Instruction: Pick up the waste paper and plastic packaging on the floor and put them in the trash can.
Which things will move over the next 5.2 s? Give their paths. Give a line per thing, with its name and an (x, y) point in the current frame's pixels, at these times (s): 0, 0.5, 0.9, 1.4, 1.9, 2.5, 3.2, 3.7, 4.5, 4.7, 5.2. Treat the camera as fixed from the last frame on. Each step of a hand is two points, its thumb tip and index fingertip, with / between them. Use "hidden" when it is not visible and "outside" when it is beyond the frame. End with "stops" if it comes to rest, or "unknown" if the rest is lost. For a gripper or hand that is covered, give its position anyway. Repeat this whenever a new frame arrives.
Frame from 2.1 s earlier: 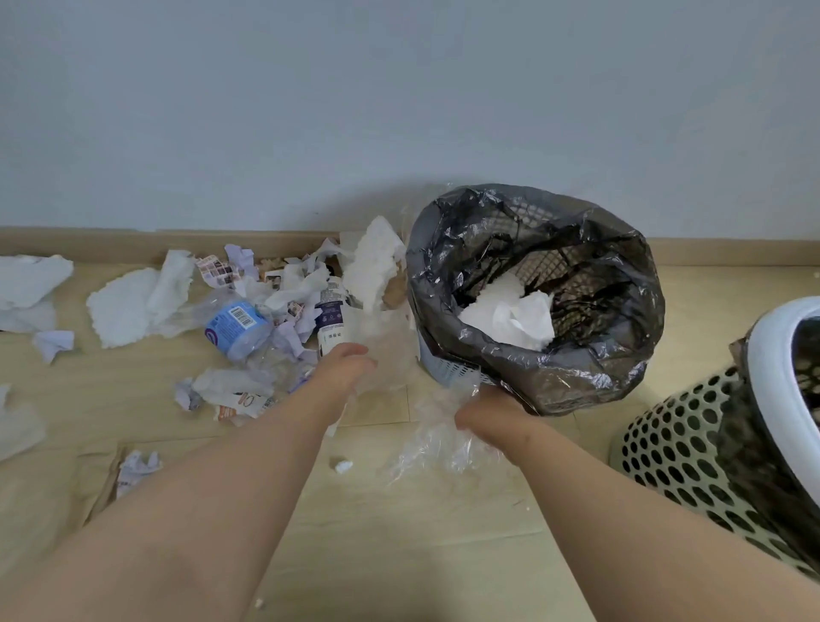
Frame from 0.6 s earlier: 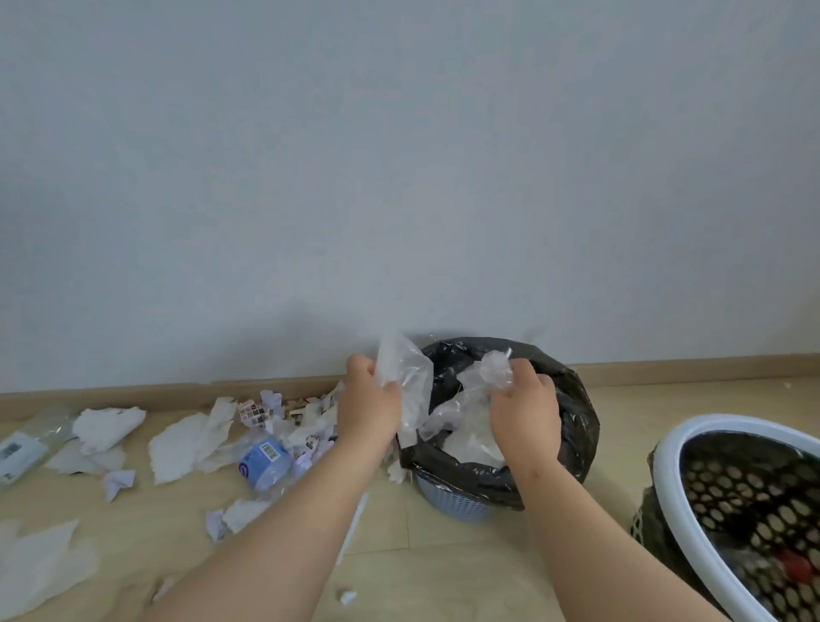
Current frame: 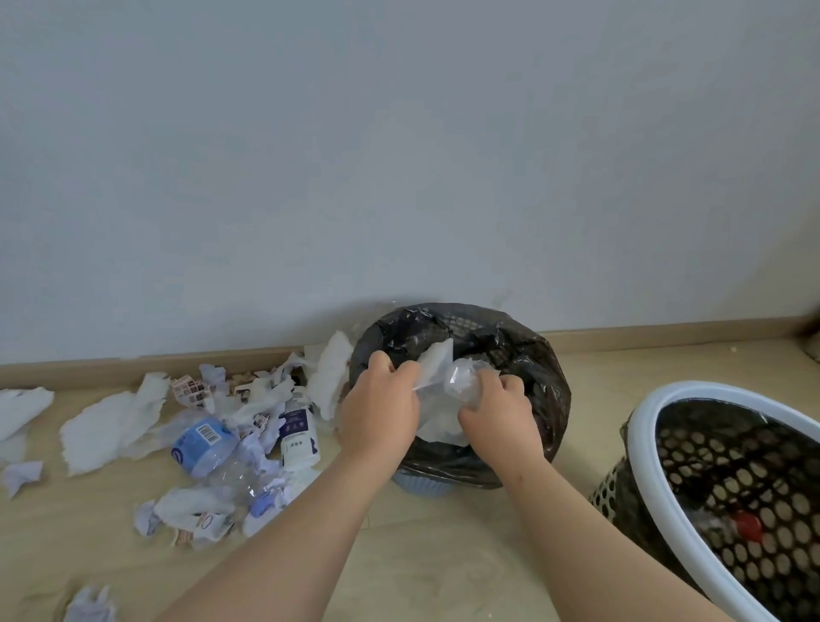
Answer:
blue trash can with black liner: (459, 391) (459, 391) (461, 394) (456, 422) (453, 413) (443, 422) (452, 430) (428, 409) (345, 408) (329, 403) (311, 406)
perforated basket with white rim: (724, 507) (724, 507) (724, 507) (724, 507) (724, 507) (724, 507) (724, 507) (702, 520) (519, 537) (435, 545) (315, 528)
frosted plastic bag: (433, 365) (405, 378) (313, 351) stops
crumpled clear plastic wrap: (459, 387) (455, 401) (445, 403) (416, 422) (420, 416) (430, 417) (319, 387) stops
left hand: (400, 383)/(408, 366) (407, 413)/(410, 416) (389, 408)/(383, 379) (362, 399)/(358, 378) (343, 387)/(343, 364) (302, 400)/(313, 378) (372, 415)/(355, 405) (347, 376)/(335, 372) (261, 381)/(258, 370) (234, 374)/(237, 367) (191, 394)/(198, 362)
right hand: (478, 408)/(480, 368) (468, 422)/(461, 428) (439, 412)/(440, 393) (410, 421)/(417, 436) (400, 422)/(400, 432) (374, 404)/(397, 405) (564, 468)/(586, 432) (534, 438)/(558, 430) (366, 446)/(400, 432) (314, 457)/(329, 463) (215, 377)/(233, 365)

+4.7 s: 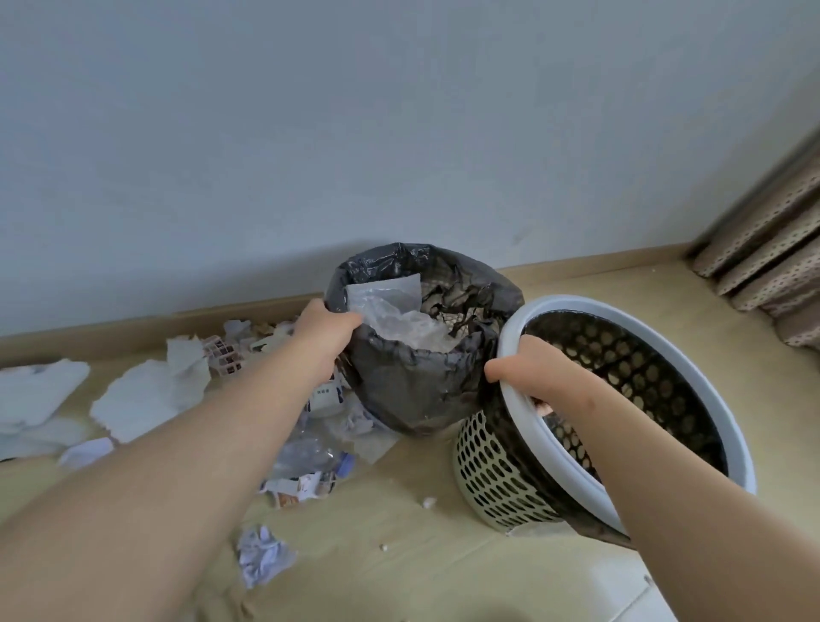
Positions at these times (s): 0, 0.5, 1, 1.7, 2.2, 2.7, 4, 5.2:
blue trash can with black liner: (420, 336) (403, 343) (446, 366) stops
perforated basket with white rim: (602, 417) (567, 440) stops
clear plastic bag: outside outside outside outside (230, 539) (303, 509) (284, 536) (430, 352)
large white tissue sheet: (5, 579) (5, 579) (5, 579) (5, 579) (5, 579) (5, 579) (188, 579) (387, 331)
left hand: (364, 314)/(349, 309) (343, 335)/(322, 306) (195, 514)/(206, 489) outside/(98, 601) (211, 481)/(231, 491) (144, 513)/(155, 505) (171, 576)/(163, 577) (397, 348)/(398, 354)
right hand: (489, 372)/(501, 375) (407, 312)/(408, 301) (273, 493)/(269, 475) (230, 546)/(225, 517) (224, 535)/(222, 453) (313, 491)/(298, 483) (295, 508)/(271, 484) (466, 349)/(449, 316)

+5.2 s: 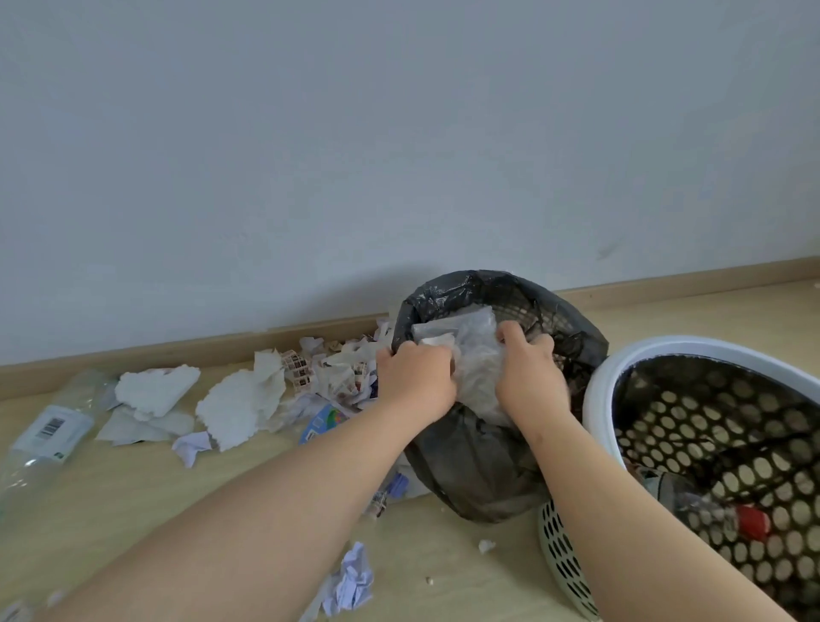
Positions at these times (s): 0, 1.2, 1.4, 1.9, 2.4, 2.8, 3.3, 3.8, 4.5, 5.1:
beige paper napkin: outside outside outside outside outside outside (352, 568) (265, 610) (315, 584) (334, 442)
thin white tissue strip: (318, 603) (318, 603) (318, 603) (318, 603) (289, 598) outside (258, 580) hidden hidden hidden
small crumpled white paper: outside outside outside outside outside outside outside (105, 619) (193, 606) (299, 396)
left hand: (445, 366)/(447, 372) (330, 394)/(349, 389) (286, 463)/(307, 460) outside/(307, 588) (280, 589)/(278, 581) (278, 600)/(288, 608) (268, 565)/(268, 565) (96, 589)/(114, 567) (226, 597)/(228, 593) (296, 391)/(309, 393)
right hand: (520, 371)/(503, 335) (400, 377)/(388, 369) (356, 537)/(329, 516) (375, 586)/(322, 557) (369, 606)/(337, 601) outside (384, 549)/(380, 550) (297, 590)/(269, 582) (333, 566)/(321, 564) (324, 445)/(332, 448)

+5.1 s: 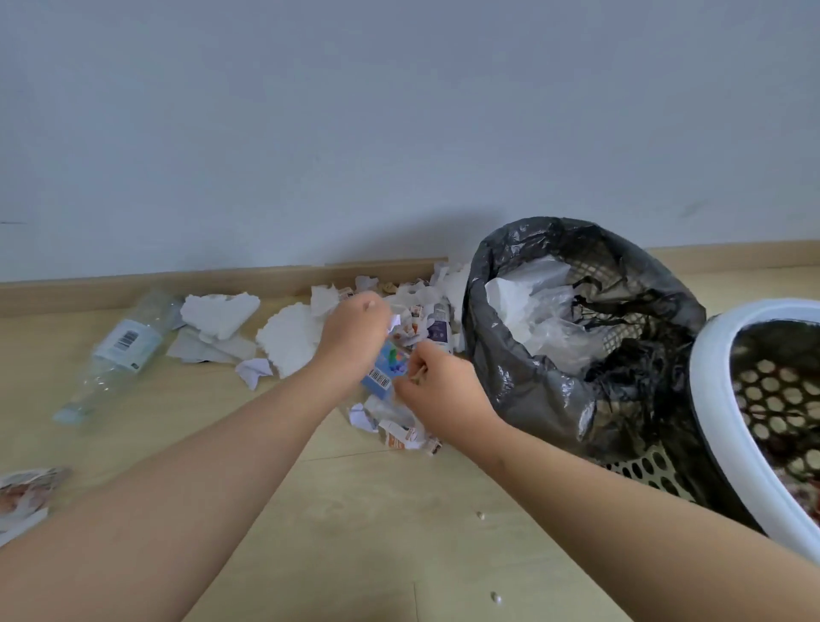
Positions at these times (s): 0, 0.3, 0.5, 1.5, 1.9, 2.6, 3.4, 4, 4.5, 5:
beige paper napkin: (418, 372) (550, 260) (594, 281) (603, 330) stops
small crumpled white paper: (391, 322) (471, 237) (482, 255) (522, 317) stops
plastic bottle with blue label and purple cap: (387, 378) (387, 378) (387, 378) (387, 378) (387, 378) (415, 386) (419, 325) (621, 32) outside outside
left hand: (375, 320)/(388, 323) (455, 234)/(468, 243) (528, 292)/(529, 282) (498, 323)/(503, 312) (481, 329)/(500, 318) (384, 383)/(391, 361) (390, 364)/(405, 344) (527, 143)/(542, 103) outside (752, 386)/(795, 361)
right hand: (402, 375)/(413, 378) (562, 247)/(565, 250) (614, 278)/(620, 282) (514, 349)/(508, 363) (562, 315)/(555, 328) (445, 411)/(445, 402) (415, 366)/(417, 380) (590, 150)/(624, 153) outside outside

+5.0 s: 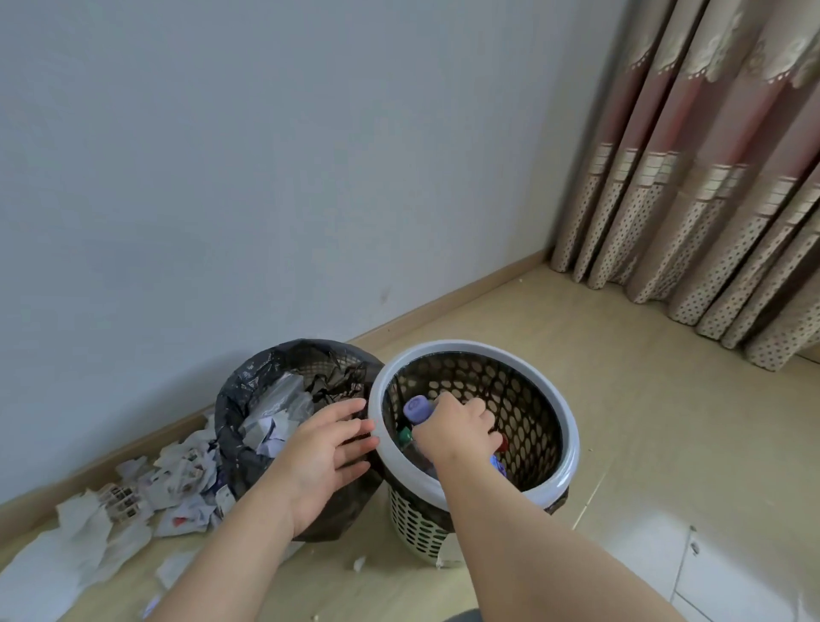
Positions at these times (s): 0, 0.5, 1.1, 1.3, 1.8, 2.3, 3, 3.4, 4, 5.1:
plastic bottle with blue label and purple cap: (448, 433) (463, 448) stops
printed wrapper scrap: (198, 606) (198, 606) (198, 606) (198, 606) outside outside outside outside (111, 553) (241, 421)
white tissue piece: (200, 577) (200, 577) (200, 577) (200, 577) (225, 577) (258, 568) (240, 578) (260, 600) (200, 541) (316, 358)
small lavender paper scrap: hidden hidden (127, 604) (127, 604) (127, 604) (127, 604) (142, 586) hidden hidden hidden
left hand: (356, 423)/(368, 401) (241, 421)/(252, 411) outside/(121, 616) outside/(152, 613) outside outside (144, 617)/(155, 565) outside (134, 562)/(137, 554) (243, 398)/(248, 396)
right hand: (425, 419)/(439, 406) (267, 409)/(267, 410) (178, 559)/(173, 564) (229, 561)/(225, 555) (245, 605)/(217, 603) (261, 579)/(258, 569) (258, 567)/(238, 552) (263, 589)/(254, 591) (212, 516)/(178, 525) (324, 361)/(318, 368)

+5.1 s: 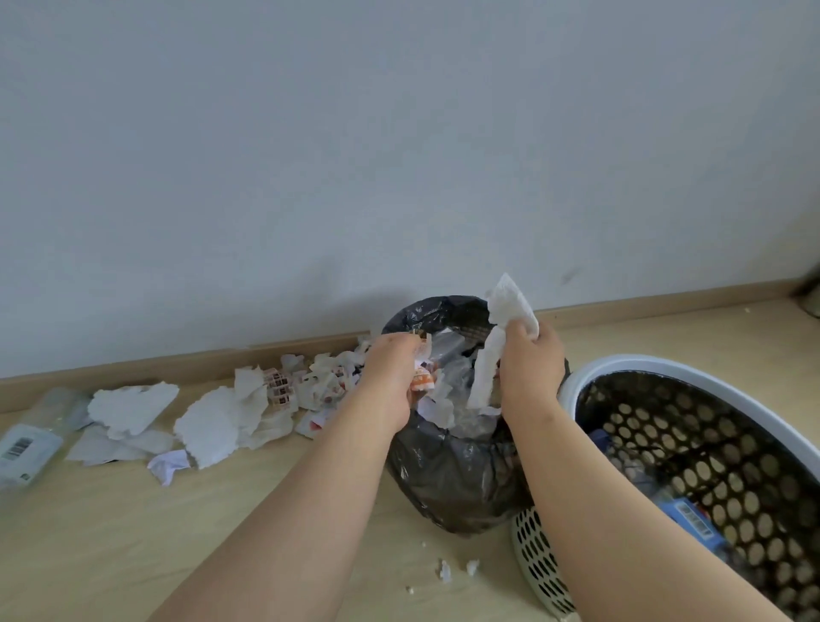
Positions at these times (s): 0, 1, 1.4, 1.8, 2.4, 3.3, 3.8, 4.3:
white tissue piece: (504, 327) (452, 412) (455, 404) (459, 395) stops
tiny white paper wad: (471, 567) (471, 567) (471, 567) (471, 567) (483, 586) (500, 616) (500, 621) hidden
left hand: (418, 343)/(423, 343) (383, 384)/(399, 375) (365, 380)/(379, 369) (326, 471)/(343, 466) (352, 550)/(358, 543) (354, 561)/(354, 556) (417, 608)/(419, 600) (399, 602)/(413, 601)
right hand: (517, 334)/(507, 339) (447, 453)/(442, 454) (424, 367)/(419, 369) (388, 501)/(382, 504) (461, 596)/(472, 547) (493, 612)/(504, 585) outside/(504, 605) outside

